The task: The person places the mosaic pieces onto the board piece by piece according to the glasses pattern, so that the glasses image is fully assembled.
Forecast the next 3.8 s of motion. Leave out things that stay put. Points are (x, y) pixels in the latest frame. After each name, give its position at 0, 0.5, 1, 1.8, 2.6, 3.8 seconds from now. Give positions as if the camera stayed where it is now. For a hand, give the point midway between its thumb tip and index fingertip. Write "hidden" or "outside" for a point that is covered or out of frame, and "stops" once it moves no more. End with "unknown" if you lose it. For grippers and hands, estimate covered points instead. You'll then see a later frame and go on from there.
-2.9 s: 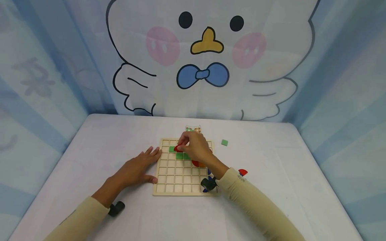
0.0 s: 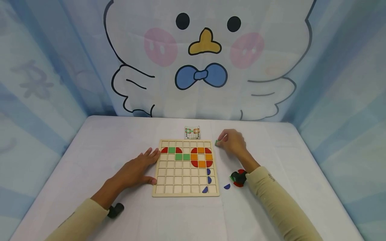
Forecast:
green square tile: (218, 143) (206, 142) (185, 149) (164, 157) stops
right hand: (219, 141) (206, 139) (184, 146) (165, 154) (174, 154) (235, 161)

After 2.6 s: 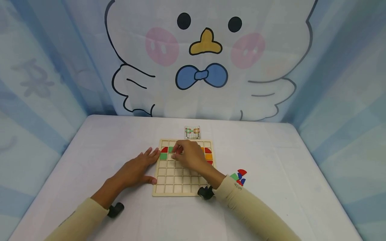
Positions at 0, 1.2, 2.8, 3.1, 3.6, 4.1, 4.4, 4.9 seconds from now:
red quarter-circle tile: (242, 172) (241, 172) (236, 170) (231, 168) (215, 164) (197, 165) (190, 165) (174, 164)
right hand: (174, 154) (235, 161) (235, 169) (231, 167) (216, 165) (198, 164) (191, 164) (176, 162)

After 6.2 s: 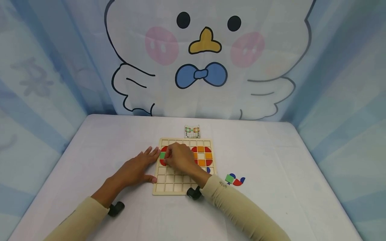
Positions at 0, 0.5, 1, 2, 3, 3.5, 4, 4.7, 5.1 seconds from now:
green square tile: (229, 179) (229, 179) (229, 179) (225, 176) (201, 166) (180, 162) (170, 162) stops
right hand: (167, 159) (183, 157) (219, 163) (227, 175) (205, 164) (183, 160) (175, 160) (191, 160) (217, 163)

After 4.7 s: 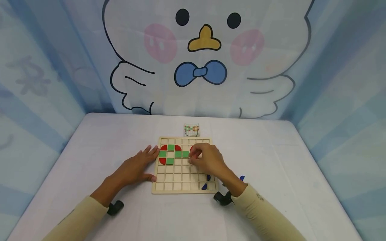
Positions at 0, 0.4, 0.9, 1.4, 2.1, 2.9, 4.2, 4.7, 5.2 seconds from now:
red quarter-circle tile: (237, 182) (237, 182) (237, 182) (237, 180) (220, 169) (181, 159) (178, 161) stops
right hand: (190, 159) (217, 162) (233, 173) (236, 181) (221, 168) (181, 159) (196, 153) (225, 162) (230, 176)

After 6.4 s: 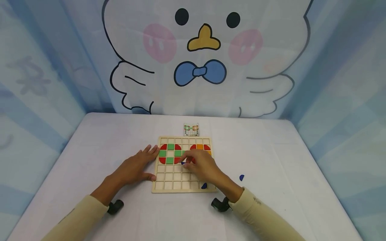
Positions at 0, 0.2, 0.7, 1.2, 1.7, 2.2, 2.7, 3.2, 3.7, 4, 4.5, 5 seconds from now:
blue semicircle tile: (183, 163) (176, 163) (164, 166) stops
blue semicircle tile: (242, 177) (242, 177) (242, 177) (242, 177) (242, 177) (242, 177) (242, 177) (241, 175) (236, 175) (223, 171) (198, 171) (173, 175)
right hand: (183, 163) (176, 164) (165, 165) (164, 167) (174, 164) (207, 164) (236, 168) (241, 175) (236, 175) (222, 171) (198, 172) (174, 174)

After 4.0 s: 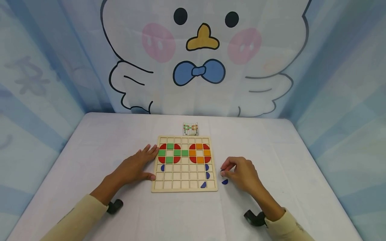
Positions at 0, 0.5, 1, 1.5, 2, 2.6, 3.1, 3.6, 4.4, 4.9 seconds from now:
blue semicircle tile: (222, 170) (197, 171) (172, 174) (159, 177) (162, 177) stops
blue semicircle tile: (225, 182) (225, 182) (225, 182) (225, 182) (225, 182) (225, 182) (225, 182) (224, 182) (197, 180) (168, 182)
right hand: (222, 171) (197, 172) (173, 174) (160, 174) (162, 173) (179, 171) (212, 172) (224, 182) (198, 180) (170, 181)

